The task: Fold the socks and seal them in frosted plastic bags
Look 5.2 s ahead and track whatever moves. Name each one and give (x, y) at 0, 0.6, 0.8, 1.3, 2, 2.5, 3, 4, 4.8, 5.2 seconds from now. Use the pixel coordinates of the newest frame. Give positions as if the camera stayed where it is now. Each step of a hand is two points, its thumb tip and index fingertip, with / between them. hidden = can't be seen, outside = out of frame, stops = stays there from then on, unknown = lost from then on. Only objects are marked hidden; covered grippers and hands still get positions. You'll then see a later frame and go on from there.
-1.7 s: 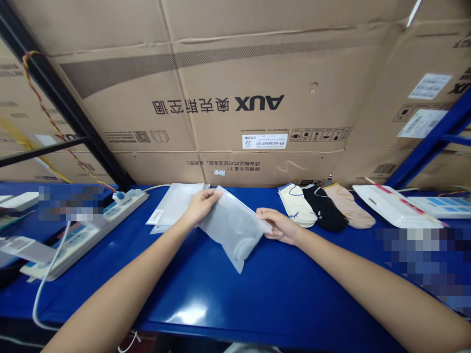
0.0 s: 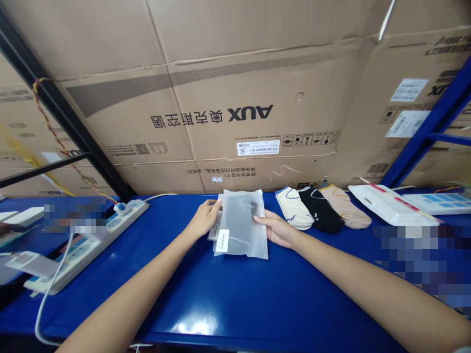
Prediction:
frosted bag with dark socks: (216, 224) (196, 203) (183, 212) (176, 212) stops
stack of empty frosted bags: (242, 225) (237, 218) (233, 218) (218, 213) stops
cream socks with blue trim: (294, 208) (294, 208) (294, 208) (294, 208) (294, 208) (286, 203) (261, 214) (270, 219) stops
left hand: (223, 202)/(225, 210) (189, 188)/(187, 191) (179, 196)/(169, 192) (203, 207)/(194, 196) (236, 242)/(245, 224) (240, 246)/(242, 227) (241, 245)/(246, 223) stops
right hand: (253, 218)/(247, 211) (258, 214)/(256, 213) (252, 222)/(253, 214) (254, 228)/(249, 216) (273, 210)/(276, 200) (274, 207)/(280, 203) (263, 218)/(261, 219) (253, 225)/(259, 225) stops

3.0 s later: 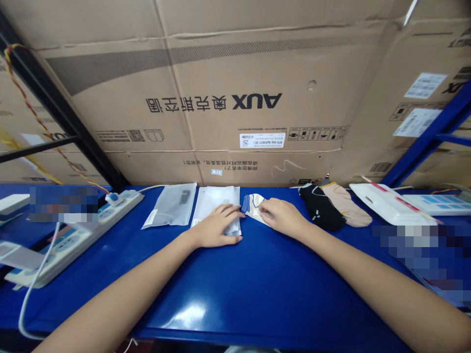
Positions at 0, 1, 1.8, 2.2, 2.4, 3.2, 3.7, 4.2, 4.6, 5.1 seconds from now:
cream socks with blue trim: (263, 210) (273, 215) (273, 215) (274, 216) (274, 216) (274, 216) (274, 216) (275, 221) (276, 230) (257, 245)
left hand: (240, 240)/(246, 218) (241, 239)/(248, 221) (241, 239)/(249, 219) (242, 238)/(249, 218) (242, 239)/(249, 217) (245, 240)/(250, 216) (245, 240)/(250, 223) (245, 242)/(251, 223) (252, 234)/(247, 210) (247, 213)/(251, 203)
right hand: (263, 213)/(261, 215) (253, 221)/(259, 221) (255, 220)/(257, 218) (256, 221)/(257, 218) (256, 221)/(257, 217) (256, 222)/(257, 217) (258, 220)/(257, 218) (264, 208)/(266, 202) (257, 217)/(256, 210) (248, 218)/(245, 216)

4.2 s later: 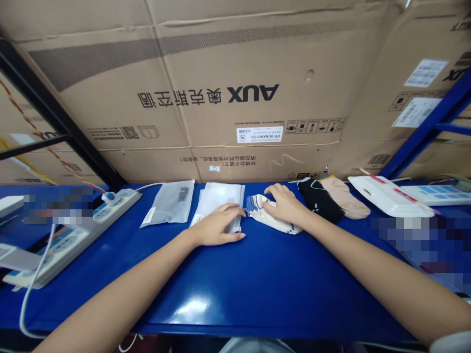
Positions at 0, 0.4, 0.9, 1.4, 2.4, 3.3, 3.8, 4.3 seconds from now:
cream socks with blue trim: (274, 216) (274, 224) (254, 240) (254, 250) (252, 246) (248, 239) (250, 243) (247, 228)
frosted plastic zip bag: hidden hidden hidden hidden hidden (222, 209) (234, 198) (250, 187)
left hand: (244, 238)/(249, 219) (251, 229)/(245, 205) (245, 209)/(249, 199) (249, 213)/(255, 204) (240, 200)/(247, 202) (237, 214)/(240, 215) (229, 197)/(227, 207) (235, 199)/(222, 182)
right hand: (263, 203)/(264, 198) (256, 213)/(254, 206) (247, 214)/(244, 212) (244, 222)/(250, 230) (243, 219)/(243, 226) (249, 215)/(244, 219) (245, 215)/(247, 222) (253, 204)/(249, 206)

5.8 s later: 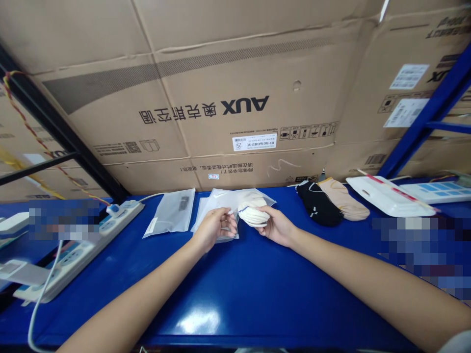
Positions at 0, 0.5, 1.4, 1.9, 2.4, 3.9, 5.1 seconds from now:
cream socks with blue trim: (252, 211) (250, 213) (249, 215) (245, 230) (248, 232) (239, 238) (249, 232)
frosted plastic zip bag: (235, 206) (245, 212) (248, 211) (245, 226) (251, 228) (242, 232) (252, 229)
left hand: (232, 209)/(235, 218) (260, 227)/(257, 239) (231, 202)/(242, 209) (242, 210)/(243, 210) (248, 214)/(247, 208) (240, 211)/(236, 198) (254, 249)/(267, 219)
right hand: (255, 207)/(252, 211) (252, 209)/(251, 206) (257, 225)/(249, 210) (248, 224)/(244, 218) unknown

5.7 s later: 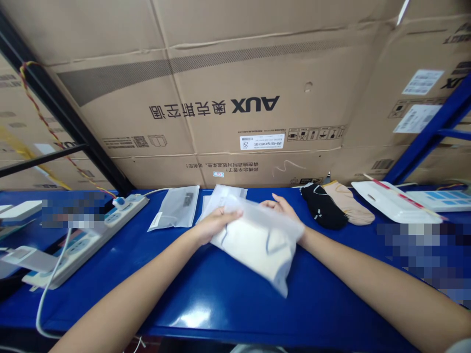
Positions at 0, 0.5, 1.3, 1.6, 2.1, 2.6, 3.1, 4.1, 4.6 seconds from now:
cream socks with blue trim: (258, 243) (270, 279) (220, 219) (191, 184) (177, 203) (171, 202) stops
frosted plastic zip bag: (258, 241) (270, 276) (221, 217) (191, 183) (177, 203) (171, 203) stops
black socks with gray trim: (324, 206) (324, 206) (324, 206) (324, 206) (324, 206) (324, 206) (306, 209) (272, 213) (274, 215)
left hand: (244, 212)/(247, 217) (258, 225)/(251, 233) (206, 180)/(199, 194) (168, 168)/(169, 174) (183, 223)/(185, 205) (189, 220)/(197, 208) (225, 237)/(235, 221) (251, 215)/(242, 225) (250, 222)/(242, 226)
right hand: (271, 194)/(261, 209) (254, 218)/(261, 224) (256, 216)/(263, 223) (253, 214)/(258, 225) (252, 215)/(256, 225) (273, 203)/(273, 203) (286, 201)/(292, 201) (254, 224)/(266, 216) (257, 211)/(262, 217)

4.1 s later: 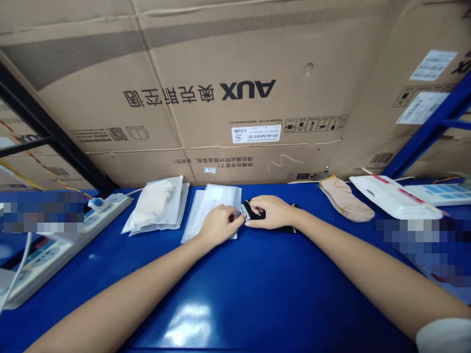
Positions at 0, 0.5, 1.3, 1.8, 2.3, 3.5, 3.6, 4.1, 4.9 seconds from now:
black socks with gray trim: (268, 214) (269, 216) (269, 217) (269, 218) (269, 217) (271, 232) (266, 237) (259, 254) (259, 259)
left hand: (245, 215)/(235, 226) (244, 223)/(236, 227) (244, 222)/(234, 227) (241, 222)/(233, 226) (243, 223)/(233, 226) (251, 214)/(242, 217) (244, 208)/(244, 210) (240, 208)/(246, 203) (233, 214)/(228, 220)
right hand: (248, 225)/(261, 215) (252, 211)/(257, 217) (247, 221)/(256, 218) (249, 222)/(256, 219) (250, 222)/(256, 219) (248, 212)/(248, 211) (247, 211)/(242, 204) (247, 220)/(247, 212) (254, 219)/(249, 221)

